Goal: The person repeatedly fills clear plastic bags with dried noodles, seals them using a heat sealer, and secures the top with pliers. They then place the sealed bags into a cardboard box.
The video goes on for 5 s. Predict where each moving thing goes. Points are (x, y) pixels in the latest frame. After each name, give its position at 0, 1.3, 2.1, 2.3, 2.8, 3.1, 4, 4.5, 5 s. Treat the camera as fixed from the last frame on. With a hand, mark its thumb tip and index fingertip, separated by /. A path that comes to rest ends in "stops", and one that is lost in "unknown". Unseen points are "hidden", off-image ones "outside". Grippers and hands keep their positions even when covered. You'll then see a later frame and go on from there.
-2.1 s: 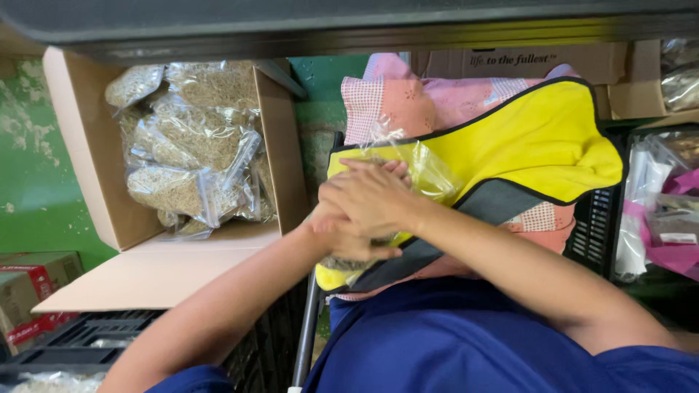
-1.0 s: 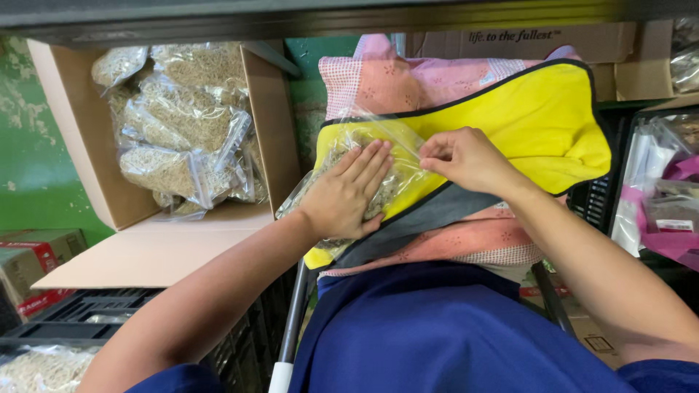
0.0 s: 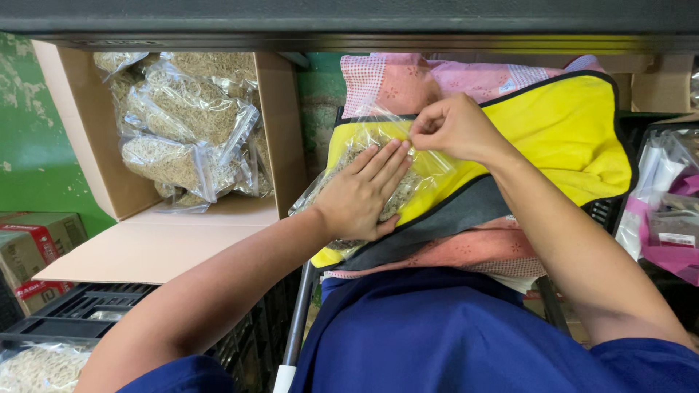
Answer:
clear bag of dried noodles: (371, 180) (374, 181) outside outside outside outside outside outside outside
left hand: (396, 220)/(407, 156) (409, 228)/(415, 163) (337, 69)/outside outside outside outside outside outside outside
right hand: (414, 138)/(416, 138) (468, 86)/(445, 107) unknown

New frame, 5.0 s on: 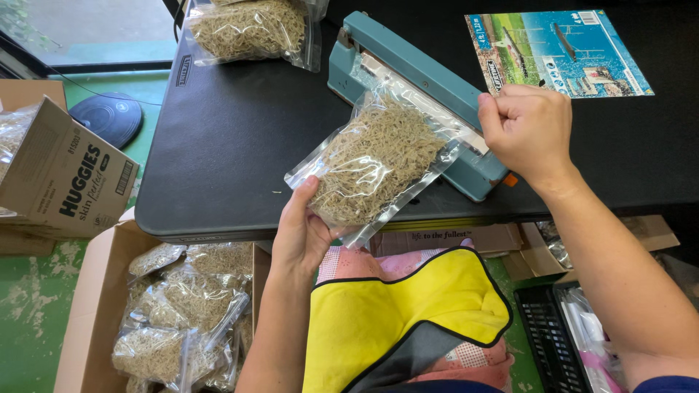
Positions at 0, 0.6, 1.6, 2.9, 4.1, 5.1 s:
clear bag of dried noodles: (375, 162) (376, 179) (595, 146) stops
clear bag of dried noodles: (251, 32) (251, 32) (251, 32) (235, 82) (329, 336) (360, 303)
blue heat sealer: (417, 105) (442, 114) (474, 194) stops
yellow and grey cloth: (402, 314) (402, 314) (402, 314) (402, 314) (402, 314) (409, 329)
left hand: (312, 179)/(331, 172) (311, 220)/(321, 185) (438, 222)/(437, 185) (232, 90)/(195, 58) (331, 278)/(325, 280) (337, 248)/(330, 257)
right hand: (482, 98)/(494, 121) (533, 60)/(549, 36) (517, 214)/(486, 215) (276, 105)/(274, 104) (340, 308)/(346, 298) (525, 295)/(513, 284)

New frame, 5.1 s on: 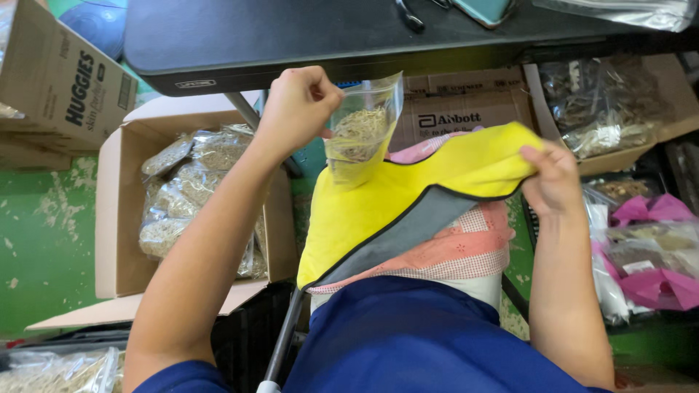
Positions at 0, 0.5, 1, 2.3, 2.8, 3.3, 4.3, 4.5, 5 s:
clear bag of dried noodles: (358, 133) (331, 101) (340, 154) hidden (346, 116) (343, 157) (347, 152) (350, 163) (333, 200)
yellow and grey cloth: (410, 202) (346, 184) (347, 187) (357, 196) (361, 196) (370, 209) (418, 207) stops
left hand: (337, 93)/(330, 103) (326, 85)/(323, 90) (337, 130)/(334, 117) (364, 109)/(371, 105) (351, 139)/(351, 132) (306, 133)/(307, 131) (356, 166)/(343, 130) (355, 155)/(351, 140) (347, 174)/(344, 168)
right hand: (522, 150)/(512, 145) (333, 138)/(348, 126) (343, 131)/(344, 102) (361, 147)/(345, 129) (350, 134)/(337, 98) (422, 156)/(377, 132) (364, 153)/(360, 128) (365, 150)/(364, 135) (372, 172)/(368, 166)

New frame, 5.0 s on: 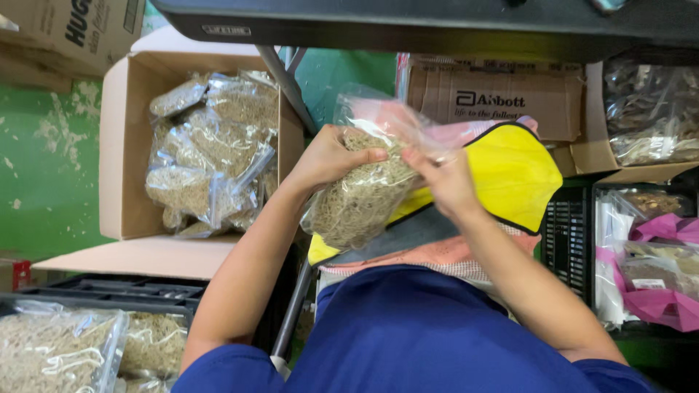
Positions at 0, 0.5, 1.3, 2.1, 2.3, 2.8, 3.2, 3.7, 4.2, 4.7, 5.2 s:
clear bag of dried noodles: (363, 186) (367, 192) (368, 184) (358, 186) (357, 188) (362, 184) (361, 183) (362, 186) (377, 174) (441, 24) outside
left hand: (382, 159)/(377, 150) (368, 228)/(391, 177) (381, 245)/(390, 216) (376, 220)/(384, 167) (375, 221)/(384, 168) (377, 220)/(385, 167) (378, 218)/(385, 164) (379, 219)/(384, 165) (379, 182)/(368, 135) (375, 55)/(374, 18) outside
right hand: (408, 158)/(403, 151) (399, 184)/(396, 175) (324, 215)/(326, 189) (400, 172)/(401, 166) (407, 175)/(409, 172) (407, 173)/(407, 173) (397, 158)/(397, 156) (359, 141)/(361, 136) (394, 140)/(396, 143) outside outside

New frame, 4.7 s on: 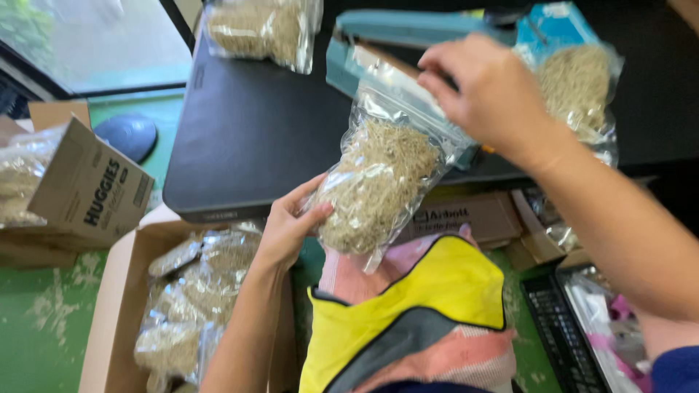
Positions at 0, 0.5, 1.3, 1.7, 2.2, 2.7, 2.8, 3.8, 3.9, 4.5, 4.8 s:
clear bag of dried noodles: (377, 180) (392, 133) (390, 129) (391, 129) (387, 128) (386, 126) (386, 127) (390, 133) (390, 132) (386, 133) (410, 163)
blue heat sealer: (404, 82) (428, 85) (428, 80) (426, 80) (424, 81) (425, 80) (425, 81) (421, 84) (420, 84) (423, 78) (438, 81)
left hand: (330, 208)/(329, 178) (344, 130)/(351, 123) (343, 126)/(351, 121) (342, 125)/(350, 119) (340, 124)/(348, 119) (339, 123)/(346, 118) (339, 124)/(346, 118) (343, 145)/(344, 128) (343, 145)/(345, 128) (338, 143)/(340, 125) (352, 179)/(355, 144)
right hand: (425, 82)/(433, 72) (466, 3)/(494, 28) (471, 52)/(496, 74) (470, 59)/(493, 80) (468, 59)/(492, 81) (468, 60)/(487, 81) (467, 61)/(487, 81) (480, 74)/(490, 91) (482, 74)/(492, 90) (491, 50)/(500, 62) (524, 90)/(556, 36)

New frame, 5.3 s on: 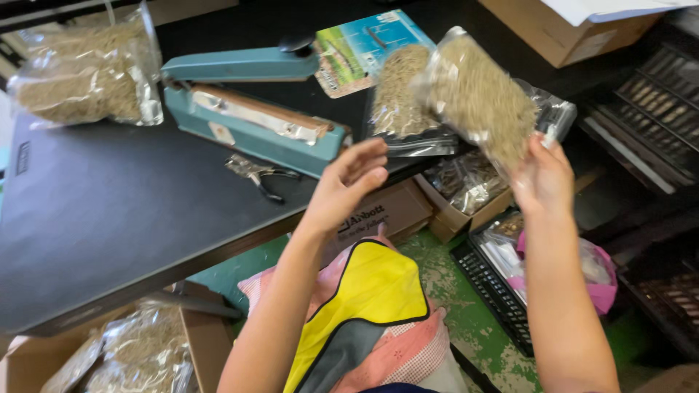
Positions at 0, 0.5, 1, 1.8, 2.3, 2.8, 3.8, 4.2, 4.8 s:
clear bag of dried noodles: (483, 98) (470, 84) hidden hidden hidden hidden hidden hidden hidden
clear bag of dried noodles: (85, 93) (85, 93) (85, 93) (68, 116) (4, 167) (81, 245) outside outside outside
clear bag of dried noodles: (93, 46) (93, 46) (93, 46) (93, 46) (69, 100) (80, 161) stops
left hand: (381, 174)/(380, 144) (326, 181)/(328, 162) (167, 185)/(136, 162) (148, 156)/(82, 125) (125, 178)/(59, 148) (146, 264)/(77, 199) (170, 358)/(173, 351) outside outside
right hand: (528, 141)/(528, 135) (428, 158)/(420, 175) (135, 160)/(150, 127) (126, 73)/(142, 66) (117, 146)/(121, 145) (183, 210)/(172, 195) (177, 366)/(153, 362) outside outside

